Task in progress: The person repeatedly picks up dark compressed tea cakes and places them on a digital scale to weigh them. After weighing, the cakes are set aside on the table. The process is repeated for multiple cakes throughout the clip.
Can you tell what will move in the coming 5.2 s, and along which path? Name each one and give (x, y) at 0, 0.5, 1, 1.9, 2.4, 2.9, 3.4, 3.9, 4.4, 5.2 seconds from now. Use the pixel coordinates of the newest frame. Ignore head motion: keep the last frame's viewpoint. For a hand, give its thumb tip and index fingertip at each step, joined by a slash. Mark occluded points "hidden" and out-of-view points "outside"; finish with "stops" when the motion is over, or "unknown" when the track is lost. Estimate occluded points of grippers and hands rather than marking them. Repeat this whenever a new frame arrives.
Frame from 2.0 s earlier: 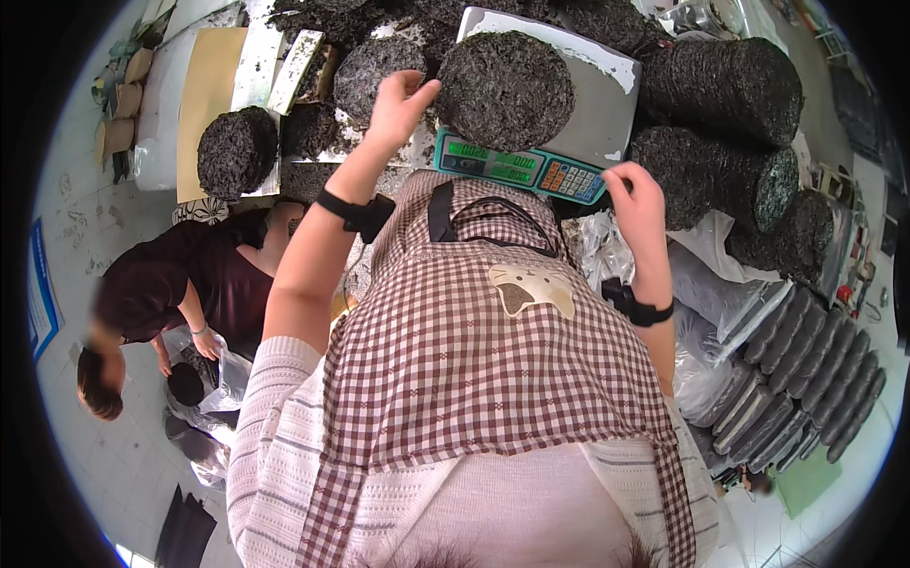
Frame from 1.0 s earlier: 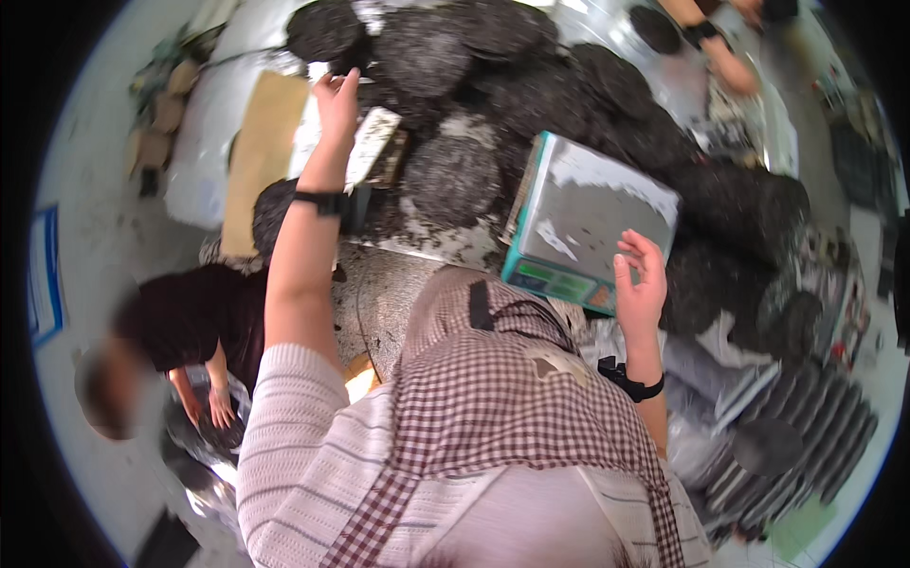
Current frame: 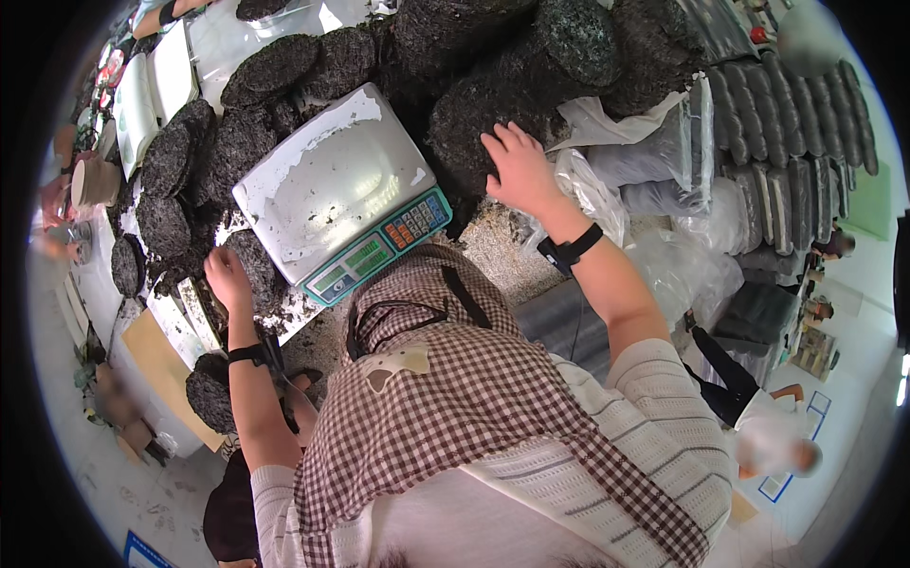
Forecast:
dark round tea cake: (479, 131) (479, 131) (479, 131) (479, 131) (479, 131) (479, 131) (473, 102) (397, 136) (378, 167) (380, 177)
left hand: (236, 248)/(223, 242) (458, 97)/(453, 93) (474, 104)/(473, 99) outside outside outside (386, 135)/(378, 116) (349, 185)/(309, 170) (350, 205)/(345, 205) (352, 142)/(351, 139)
right hand: (492, 172)/(488, 137) (470, 188)/(469, 150) (467, 190)/(467, 152) (457, 217)/(458, 171) (472, 209)/(467, 175) (485, 199)/(476, 157) (541, 110)/(522, 100) (443, 172)/(419, 148) (412, 193)/(398, 173) (410, 200)/(394, 191)

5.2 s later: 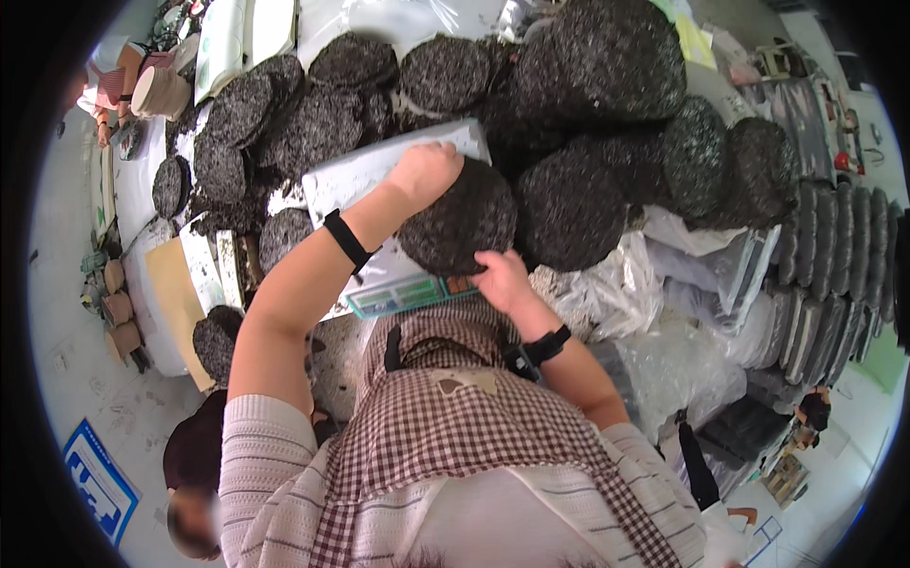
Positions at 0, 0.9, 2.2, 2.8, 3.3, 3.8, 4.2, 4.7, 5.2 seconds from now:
dark round tea cake: (458, 216) (478, 209) (387, 245) (386, 236) (284, 347) (278, 316) (276, 315) (283, 312) (273, 294)
dark round tea cake: (286, 237) hidden (288, 245) (230, 264) (278, 259) (264, 264) (259, 266) (264, 252) (197, 293)
left hand: (442, 170)/(442, 166) (400, 46)/(409, 42) (312, 240)/(299, 237) (251, 275)/(243, 271) (278, 273)/(275, 271) (260, 271)/(257, 270) (254, 267)/(253, 269) (264, 254)/(261, 251) (178, 329)/(178, 318)
right hand: (479, 251)/(466, 234) (507, 245)/(502, 223) (429, 238)/(431, 208) (427, 221)/(433, 188) (294, 319)/(272, 294) (289, 301)/(288, 291) (292, 305)/(290, 298) (291, 295)/(292, 293) (305, 269)/(302, 259)

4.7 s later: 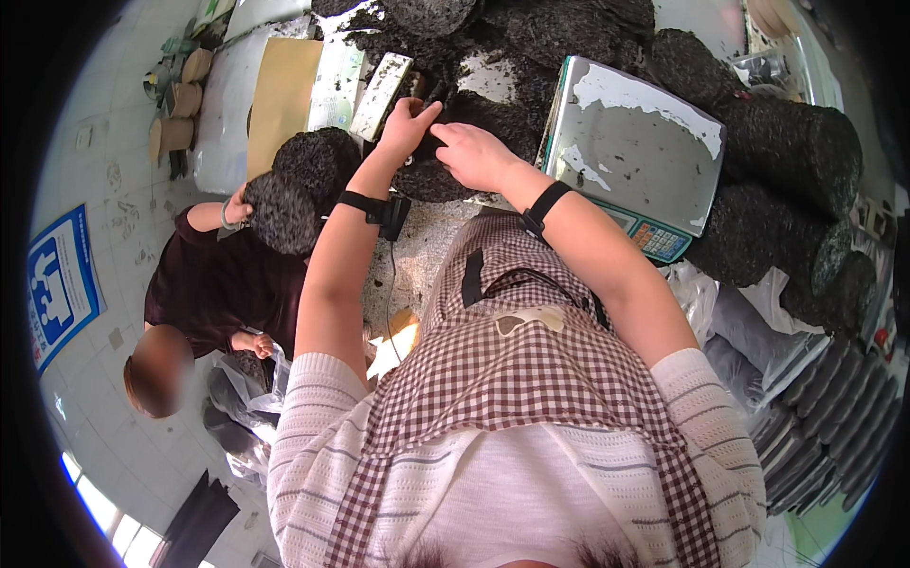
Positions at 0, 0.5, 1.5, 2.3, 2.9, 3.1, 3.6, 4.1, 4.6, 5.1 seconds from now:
dark round tea cake: (435, 170) (490, 139) (665, 167) (665, 167) (665, 167) (665, 167) (665, 167) (665, 167) (563, 81) outside
dark round tea cake: (434, 102) (351, 92) (456, 111) stops
left hand: (434, 104)/(421, 101) (290, 124)/(295, 112) (474, 154)/(464, 122) (652, 157)/(653, 111) (645, 153)/(654, 117) (645, 145)/(647, 107) (636, 133)/(642, 102) (498, 105)/(478, 95) (520, 90)/(482, 81) (486, 127)/(457, 83)
right hand: (451, 159)/(450, 158) (544, 137)/(535, 126) (702, 253)/(721, 234) (668, 156)/(692, 150) (707, 137)/(701, 143) (694, 139)/(693, 147) (712, 141)/(715, 147) (740, 137)/(759, 130) (663, 177)/(692, 152) (751, 281)/(765, 273)

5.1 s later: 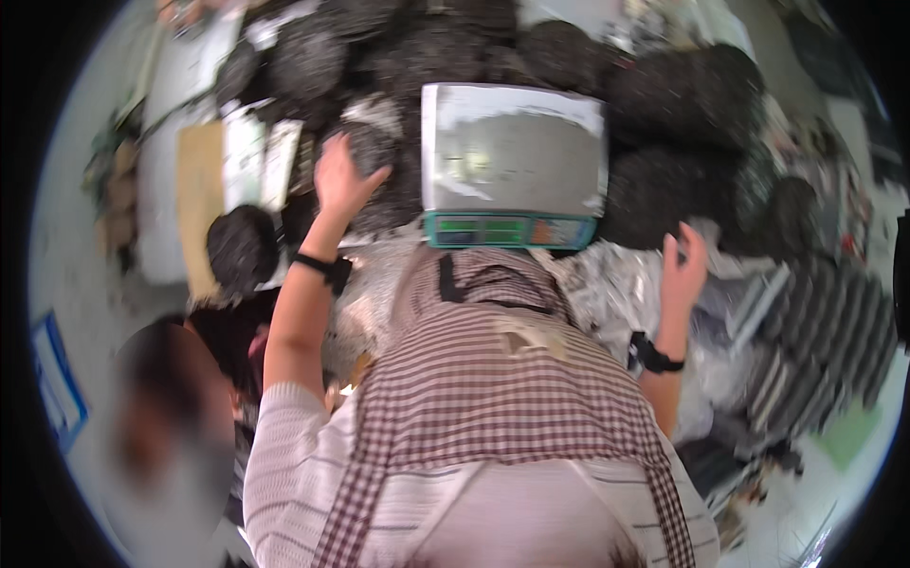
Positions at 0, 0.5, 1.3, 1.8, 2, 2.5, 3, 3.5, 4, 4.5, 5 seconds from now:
dark round tea cake: (361, 153) (351, 146) (338, 129) (416, 135) (420, 147) (444, 150) (470, 142) (466, 143) (483, 172) (496, 155) (492, 150)
dark round tea cake: (653, 197) (653, 197) (653, 197) (653, 197) (653, 197) (720, 225) (639, 187) (664, 174) (508, 186) hidden hidden
left hand: (380, 168)/(347, 134) (358, 178)/(351, 149) (322, 163)/(319, 153) (384, 180)/(366, 153) (383, 188)/(377, 162) (409, 186)/(406, 162) (418, 154)/(430, 145) (416, 159)/(418, 149) (430, 173)/(467, 169) (373, 174)/(360, 157) (497, 223)/(494, 154)
right hand: (669, 238)/(683, 227) (632, 223)/(656, 196) (662, 196)/(688, 192) (670, 207)/(675, 199) (673, 203)/(674, 200) (710, 212)/(714, 208) (673, 191)/(677, 186) (664, 197)/(671, 176) (520, 210)/(530, 176) (598, 200)/(608, 186) (542, 151)/(565, 139)

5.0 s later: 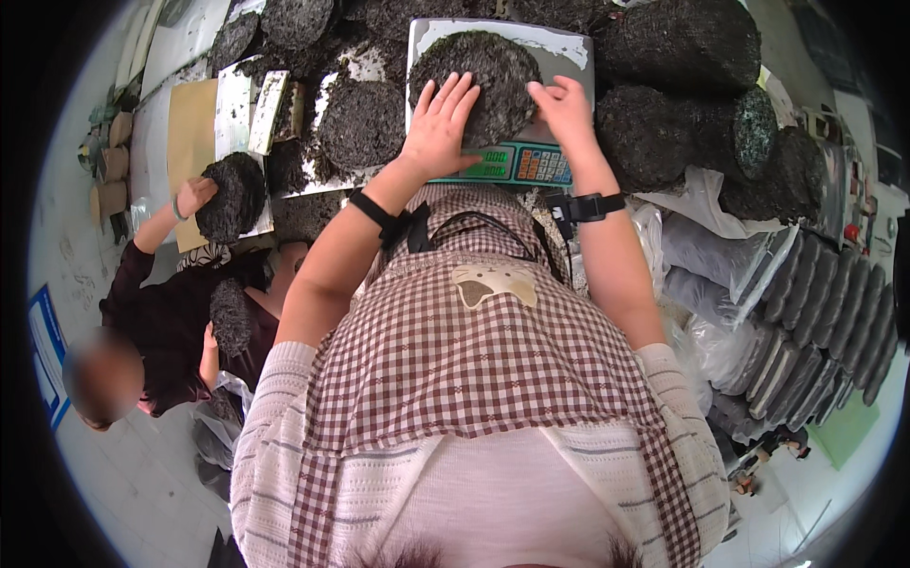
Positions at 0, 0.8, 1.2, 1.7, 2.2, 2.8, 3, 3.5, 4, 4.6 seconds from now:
dark round tea cake: (475, 88) (476, 85) (492, 80) (401, 19) outside stops
dark round tea cake: (641, 138) (641, 138) (641, 138) (641, 138) (641, 138) (641, 138) (641, 138) (649, 129) (562, 109) (419, 101)
left hand: (481, 160)/(476, 87) (473, 79)/(467, 82) (417, 95)/(421, 91) (360, 172)/(361, 167) (368, 256)/(364, 259) (355, 191)/(351, 188) (382, 171)/(367, 115) (403, 163)/(375, 114) (405, 139)/(380, 110) (393, 151)/(377, 124)
right hand: (527, 88)/(552, 79) (497, 105)/(505, 77) (517, 105)/(525, 75) outside outside (688, 196)/(692, 194) (621, 165)/(649, 138) (675, 160)/(677, 129) (687, 84)/(699, 68) (474, 74)/(461, 65)

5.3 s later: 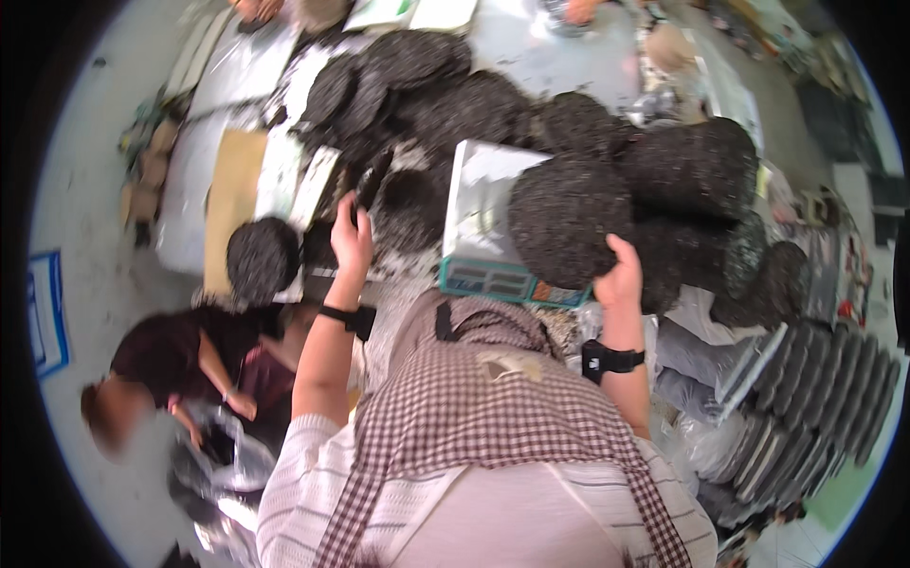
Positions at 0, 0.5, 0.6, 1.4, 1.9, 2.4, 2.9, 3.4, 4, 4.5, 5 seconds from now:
dark round tea cake: (572, 219) (472, 223) (477, 225) (491, 233) (515, 210) (515, 210) (515, 206) (561, 87) stops
dark round tea cake: (373, 180) (459, 235) hidden hidden hidden hidden hidden hidden hidden hidden hidden
dark round tea cake: (412, 209) (412, 209) (412, 209) (412, 209) (412, 209) (412, 209) (412, 209) (412, 209) (416, 205) (393, 197) (430, 223)
left hand: (362, 209)/(354, 195) (404, 216)/(424, 205) (406, 218)/(427, 210) (501, 239)/(501, 236) (371, 304)/(369, 303) (383, 260)/(385, 258) (465, 241)/(462, 220) (380, 233)/(389, 235) (409, 238)/(399, 207) (327, 205)/(340, 196) (341, 229)/(352, 220)
right hand: (610, 238)/(600, 223) (522, 215)/(523, 193) (524, 224)/(524, 198) (526, 248)/(518, 226) (532, 280)/(532, 242) (609, 227)/(609, 222) (551, 213)/(557, 203) (645, 224)/(644, 218) (615, 291)/(645, 259) (635, 288)/(659, 258) (666, 297)/(687, 299)

